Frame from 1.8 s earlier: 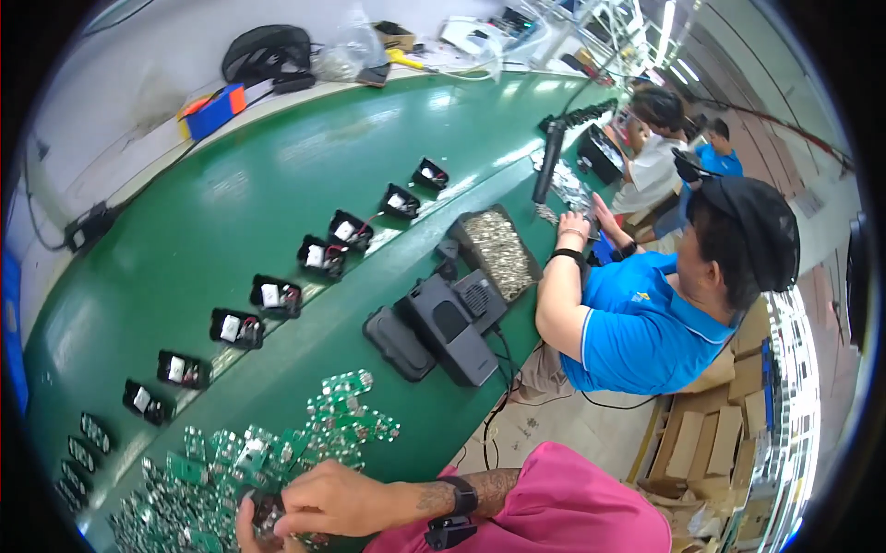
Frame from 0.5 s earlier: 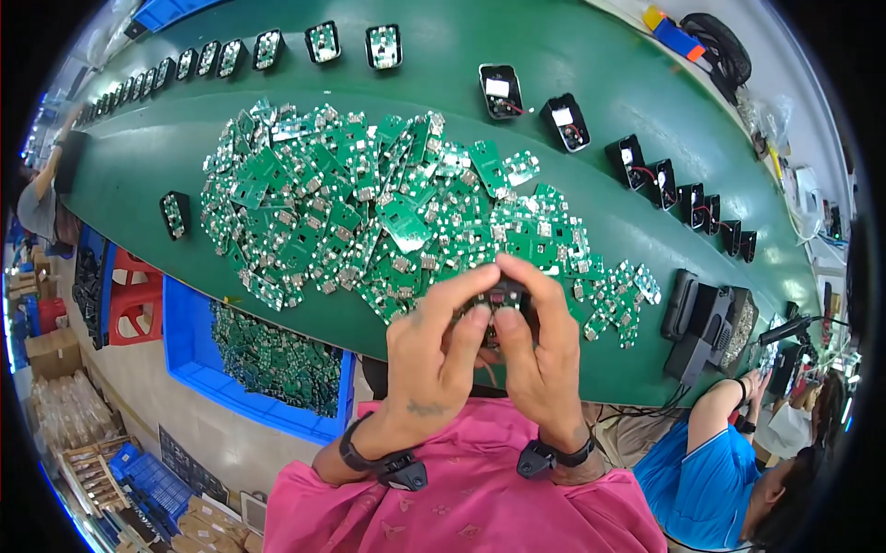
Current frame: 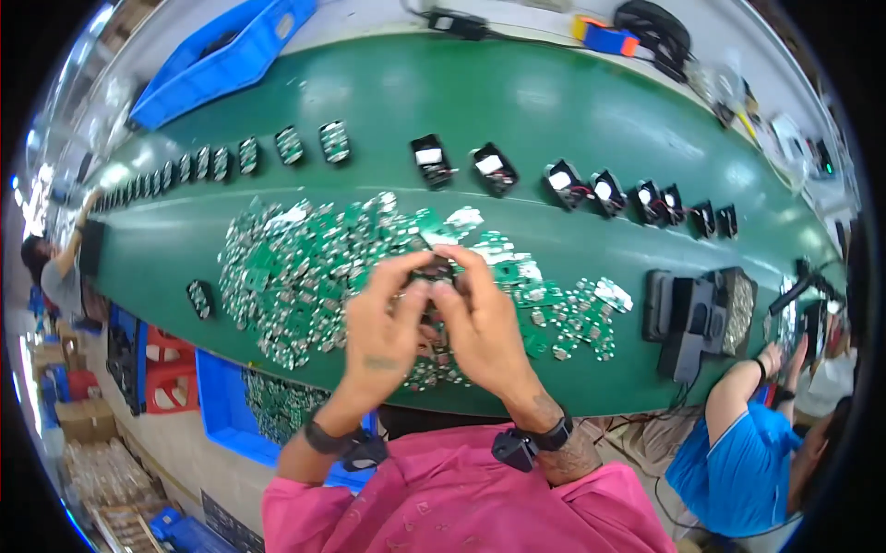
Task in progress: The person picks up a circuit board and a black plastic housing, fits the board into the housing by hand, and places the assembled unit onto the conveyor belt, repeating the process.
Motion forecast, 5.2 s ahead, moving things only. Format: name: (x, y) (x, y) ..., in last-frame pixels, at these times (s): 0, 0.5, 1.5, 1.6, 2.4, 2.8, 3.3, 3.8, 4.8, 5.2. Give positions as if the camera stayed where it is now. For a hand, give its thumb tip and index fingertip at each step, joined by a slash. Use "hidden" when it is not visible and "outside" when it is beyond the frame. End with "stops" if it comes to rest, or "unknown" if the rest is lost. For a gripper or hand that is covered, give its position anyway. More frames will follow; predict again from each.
black plastic housing: (435, 274) (326, 143) stops
green circuit board: (433, 278) (326, 142) stops
black plastic housing: (431, 160) (431, 160) (502, 338) (504, 343) (452, 348) (460, 352) (477, 347) (490, 357) (494, 347) (470, 342)
green circuit board: hidden (613, 313) (575, 338) (571, 347) (515, 382) (499, 371) (510, 365) (492, 369) (500, 366) (468, 348)
left hand: (421, 287)/(425, 255) (351, 141)/(344, 115) (468, 365)/(474, 305) (485, 374)/(500, 327) (481, 377)/(486, 365) (485, 378)/(493, 358) (490, 389)/(468, 312) (493, 379)/(489, 324) (487, 380)/(507, 333) (469, 359)/(473, 313)
right hand: (442, 292)/(442, 252) (607, 326)/(615, 307) (562, 347)/(570, 303) (563, 358)/(575, 318) (531, 372)/(537, 342) (512, 367)/(520, 346) (520, 365)/(530, 345) (511, 367)/(514, 349) (514, 379)/(519, 378) (484, 374)/(494, 364)

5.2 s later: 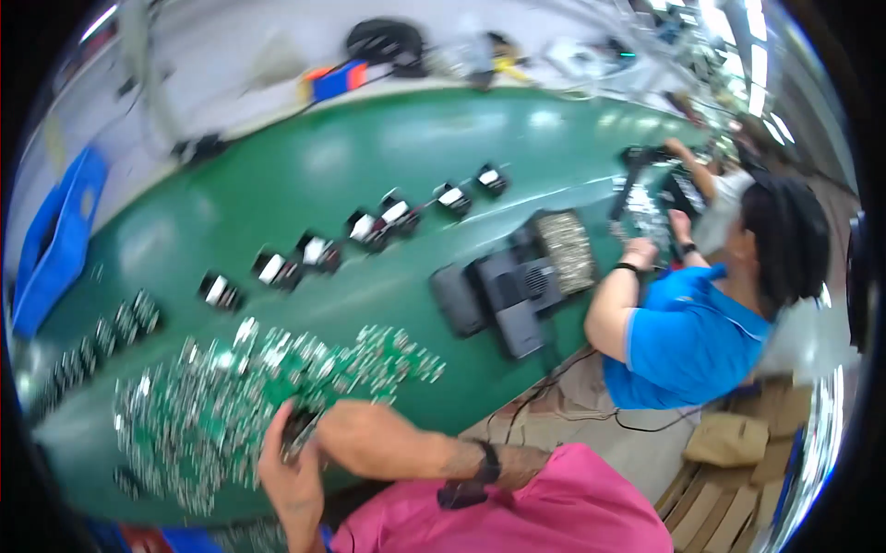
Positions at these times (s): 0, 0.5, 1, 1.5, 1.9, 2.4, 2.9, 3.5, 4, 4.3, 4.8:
black plastic housing: (299, 429) (310, 398) (322, 383) (292, 419) (264, 439) (262, 415) (282, 388) (205, 355) (163, 294) stops
green circuit board: (302, 434) (312, 403) (321, 392) (294, 425) (265, 446) (263, 420) (282, 394) (204, 356) (162, 293) stops
black plastic housing: (220, 292) (220, 292) (220, 292) (220, 292) (220, 292) (220, 292) (220, 292) (220, 292) (220, 292) (202, 294) (271, 442)
left hand: (309, 442)/(288, 405) (329, 412)/(300, 377) (330, 394)/(316, 365) (285, 441)/(262, 401) (249, 448)/(242, 426) (247, 424)/(241, 400) (268, 398)/(262, 377) (191, 352)/(187, 336) (189, 295)/(166, 265) (219, 309)/(199, 267) (286, 466)/(271, 409)
right hand: (328, 448)/(330, 436) (331, 412)/(337, 406) (335, 404)/(351, 406) (301, 418)/(310, 415) (264, 442)/(243, 412) (264, 421)/(244, 381) (286, 395)/(262, 364) (267, 372)/(259, 335) (419, 370)/(415, 358) (316, 406)/(313, 398) (292, 453)/(305, 449)

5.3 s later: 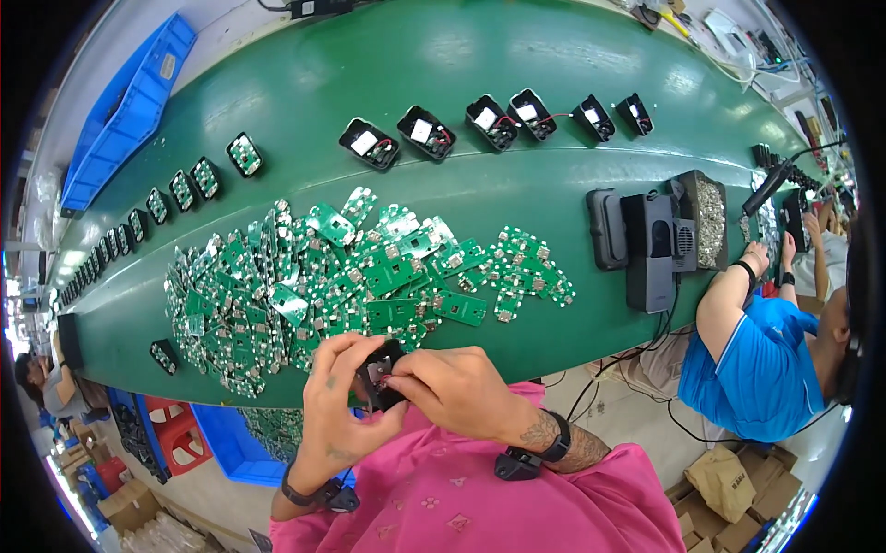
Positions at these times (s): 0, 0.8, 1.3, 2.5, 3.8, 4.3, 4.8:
black plastic housing: (381, 376) (393, 363) (423, 348) (467, 347) (410, 333) (419, 329) (393, 313)
green circuit board: hidden (478, 297) (452, 348) (458, 355) (425, 352) (444, 339) (400, 325)
left hand: (388, 399)/(376, 339) (404, 369)/(407, 364) (427, 357)/(434, 347) (471, 370)/(464, 315) (418, 363)/(407, 316) (426, 361)/(425, 320) (400, 344)/(373, 285)
right hand: (393, 386)/(405, 373) (489, 320)/(492, 297) (467, 341)/(468, 328) (466, 349)/(452, 339) (447, 364)/(449, 362) (451, 360)/(452, 357) (430, 327)/(443, 319)

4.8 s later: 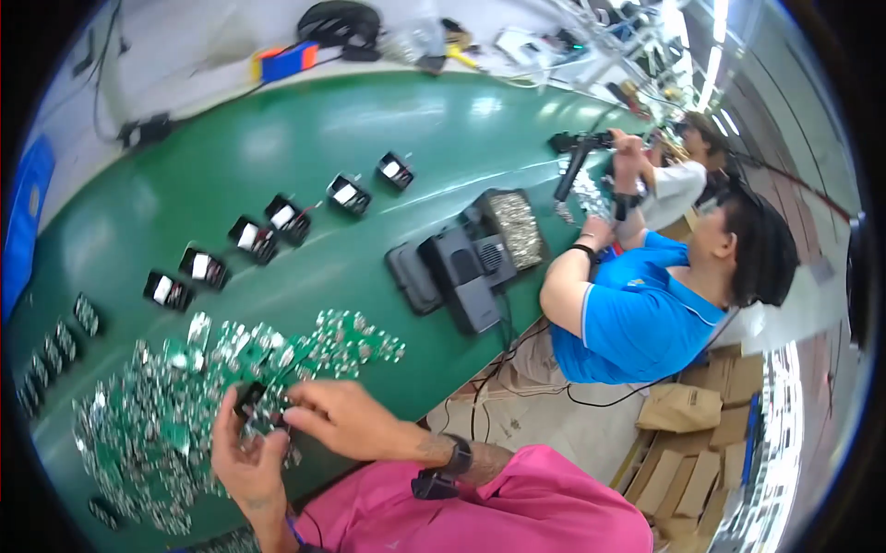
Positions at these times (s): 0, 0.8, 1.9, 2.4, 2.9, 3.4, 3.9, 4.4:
black plastic housing: (257, 409) (286, 406) (287, 409) (284, 412) (263, 437) (241, 456) (78, 332) (73, 350)
green circuit board: (269, 419) (291, 422) (313, 420) (298, 429) (266, 442) (242, 462) (78, 331) (72, 349)
black plastic housing: (168, 290) (168, 290) (168, 290) (168, 290) (168, 290) (168, 290) (168, 290) (139, 305)
left hand: (276, 435)/(235, 390) (295, 423)/(253, 381) (304, 424)/(262, 393) (301, 429)/(280, 384) (291, 430)/(268, 398) (271, 422)/(256, 399) (106, 289)/(103, 272) (173, 309)/(138, 268)
right hand: (293, 413)/(302, 403) (305, 422)/(305, 412) (325, 416)/(326, 414) (319, 413)/(327, 413) (308, 416)/(317, 410) (284, 415)/(261, 386) (308, 424)/(295, 404) (201, 357)/(185, 324)

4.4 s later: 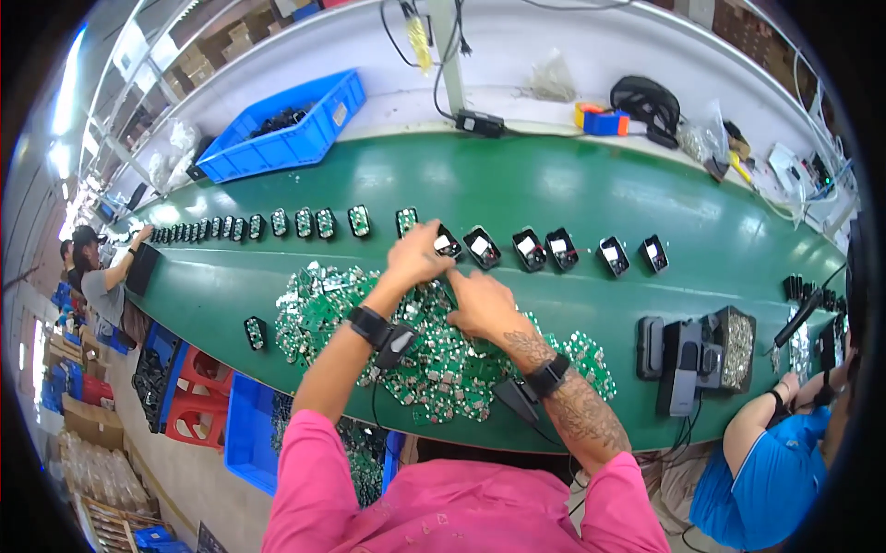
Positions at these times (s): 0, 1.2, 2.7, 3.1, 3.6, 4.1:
black plastic housing: (444, 243) (469, 352) (509, 362) (511, 349) stops
green circuit board: hidden (503, 374) (509, 373) (518, 362) (521, 367) (521, 370)
left hand: (451, 265)/(436, 221) (483, 353)/(482, 324) (514, 380)/(515, 343) (510, 376)/(512, 332) (506, 378)/(525, 336) (504, 379)/(523, 340)
right hand: (458, 308)/(460, 280) (520, 363)/(518, 356) (514, 375)/(511, 363) (534, 371)/(537, 369) (531, 378)/(534, 376) (524, 381)/(526, 379)

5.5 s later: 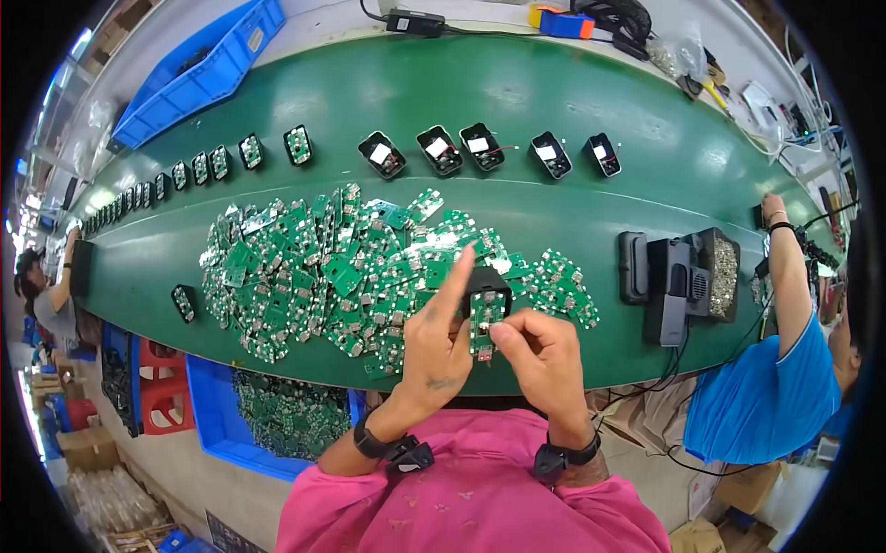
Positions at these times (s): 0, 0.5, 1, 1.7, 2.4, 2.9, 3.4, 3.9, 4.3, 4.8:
black plastic housing: (486, 297) (481, 297) (478, 294) (436, 281) (336, 135) stops
green circuit board: (486, 321) (480, 301) (475, 297) (443, 288) (339, 134) stops
black plastic housing: (381, 155) (381, 155) (381, 155) (381, 155) (368, 157) (373, 161) (487, 307) (486, 313) stops
green circuit board: hidden hidden hidden hidden (579, 309) (586, 314) (581, 293) (511, 317) (509, 317) (494, 333)
left hand: (465, 316)/(470, 258) (469, 313)/(469, 268) (465, 294)/(466, 267) (427, 287)/(425, 261) (357, 157)/(332, 119) (361, 183)/(348, 141) (484, 323)/(499, 317) (491, 329)/(495, 322) (494, 331)/(494, 324) (492, 351)/(486, 288)
right hand: (495, 329)/(497, 338) (489, 313)/(500, 325) (486, 300)/(485, 259) (444, 289)/(444, 253) (588, 322)/(602, 299) (576, 323)/(593, 305) (583, 311)/(593, 303) (514, 337)/(528, 328) (513, 343)/(526, 332) (512, 349)/(517, 338)

